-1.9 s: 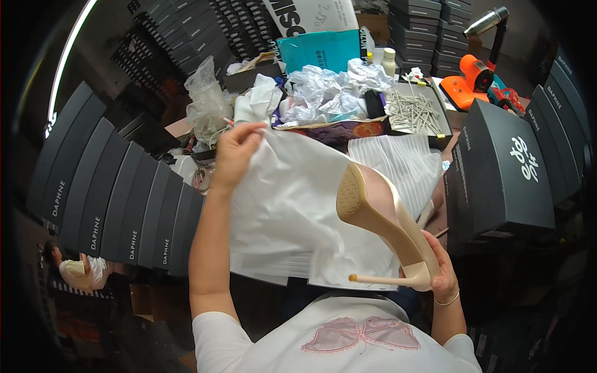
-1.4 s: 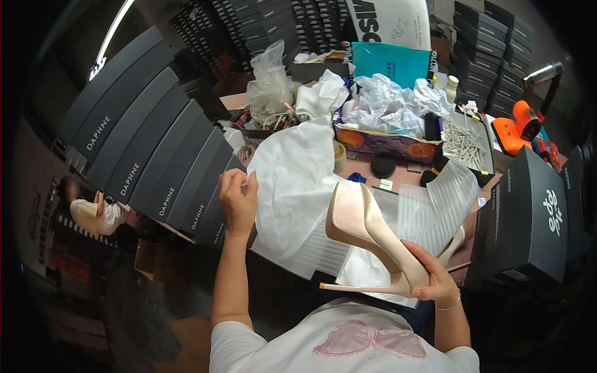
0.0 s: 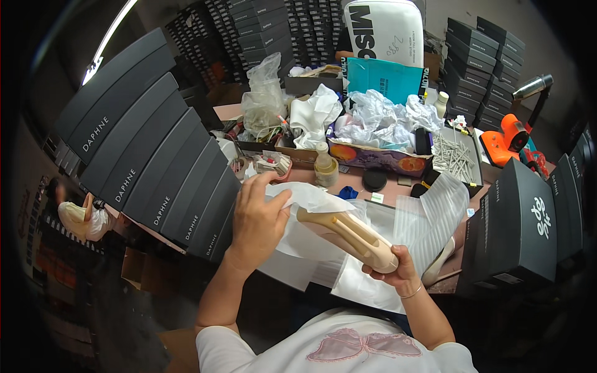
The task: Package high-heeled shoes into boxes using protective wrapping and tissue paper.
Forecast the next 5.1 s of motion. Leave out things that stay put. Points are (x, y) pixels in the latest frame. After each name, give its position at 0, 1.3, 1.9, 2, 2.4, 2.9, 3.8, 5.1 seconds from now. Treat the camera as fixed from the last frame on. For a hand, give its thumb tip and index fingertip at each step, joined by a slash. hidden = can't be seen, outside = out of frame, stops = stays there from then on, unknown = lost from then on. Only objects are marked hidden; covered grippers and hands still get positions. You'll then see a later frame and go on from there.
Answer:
champagne satin high-heeled shoe: (350, 238) (379, 203) (326, 157) (400, 208) (425, 245) (465, 241) (411, 232) (371, 274)
white fabric dust bag: (308, 219) (374, 210) (325, 174) (395, 204) (422, 250) (460, 250) (408, 239) (369, 275)
white fabric dust bag: (366, 284) (366, 284) (366, 284) (366, 284) (366, 284) (372, 254) (401, 184) (341, 179)
left hand: (285, 207)/(288, 190) (382, 308)/(392, 289) (344, 238)/(330, 217) (373, 267)/(371, 239) (378, 262)/(374, 220) (425, 290)/(428, 274) (387, 163)/(390, 156) (266, 133)/(266, 125)
right hand: (395, 245)/(363, 243) (377, 226)/(363, 210) (408, 247)/(439, 212) (411, 241)/(413, 216) (432, 257)/(419, 245) (446, 269)/(440, 246) (395, 269)/(398, 243) (433, 285)/(436, 268)

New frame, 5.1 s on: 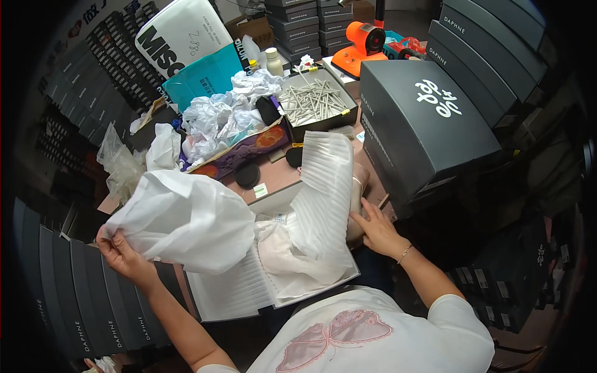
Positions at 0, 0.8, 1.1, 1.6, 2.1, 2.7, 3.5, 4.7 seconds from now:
champagne satin high-heeled shoe: (356, 203) (255, 256) (255, 221) (266, 225) (260, 197) (259, 198) (232, 267) (231, 287)
white fabric dust bag: (187, 222) (111, 245) (151, 274) (153, 281) (236, 233) (259, 202) (236, 279) (230, 292)
left hand: (114, 230)/(111, 223) (162, 210)/(157, 198) (144, 250)/(140, 241) (217, 240)/(213, 226) (356, 282)/(367, 274) (260, 254)/(268, 234) (195, 255)/(188, 235) (215, 294)/(229, 280)
right hand: (367, 230)/(358, 215) (367, 244)/(308, 231) (311, 200)/(276, 208) (313, 203)/(279, 211) (310, 204)/(284, 195) (266, 275)/(256, 244) (276, 278)/(251, 258) (328, 237)/(324, 210)

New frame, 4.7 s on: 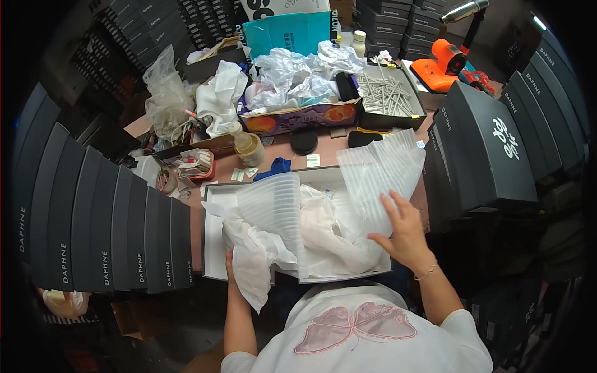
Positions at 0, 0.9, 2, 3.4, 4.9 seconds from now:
champagne satin high-heeled shoe: (250, 247) (243, 249) (228, 253) (338, 205) (338, 210)
white fabric dust bag: (250, 252) (243, 253) (228, 247) (338, 205) (338, 210)
ribbed white foam sheet: (368, 196) (362, 212) (355, 211) (381, 213) (352, 209)
left hand: (231, 249)/(250, 239) (228, 249)/(243, 239) (218, 243)/(233, 234) (333, 199)/(335, 198) (273, 255)/(262, 255)
right hand: (379, 226)/(387, 199) (348, 257)/(347, 230) (340, 245)/(344, 230) (346, 260)/(340, 251) (371, 207)/(368, 191)

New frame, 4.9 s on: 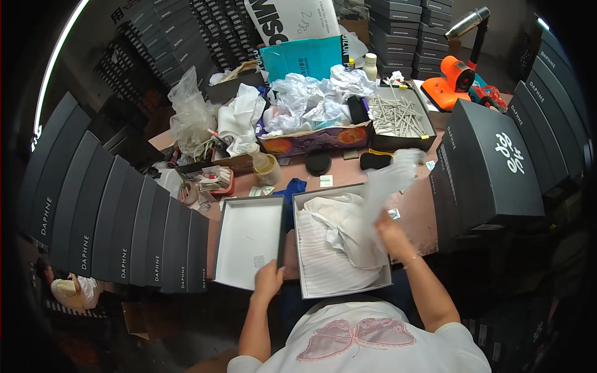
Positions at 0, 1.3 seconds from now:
dark gray shoebox lid: (250, 242) (343, 243)
left hand: (285, 268)/(275, 267) (300, 264)/(303, 262)
right hand: (378, 226)/(377, 211) (381, 256)/(384, 256)

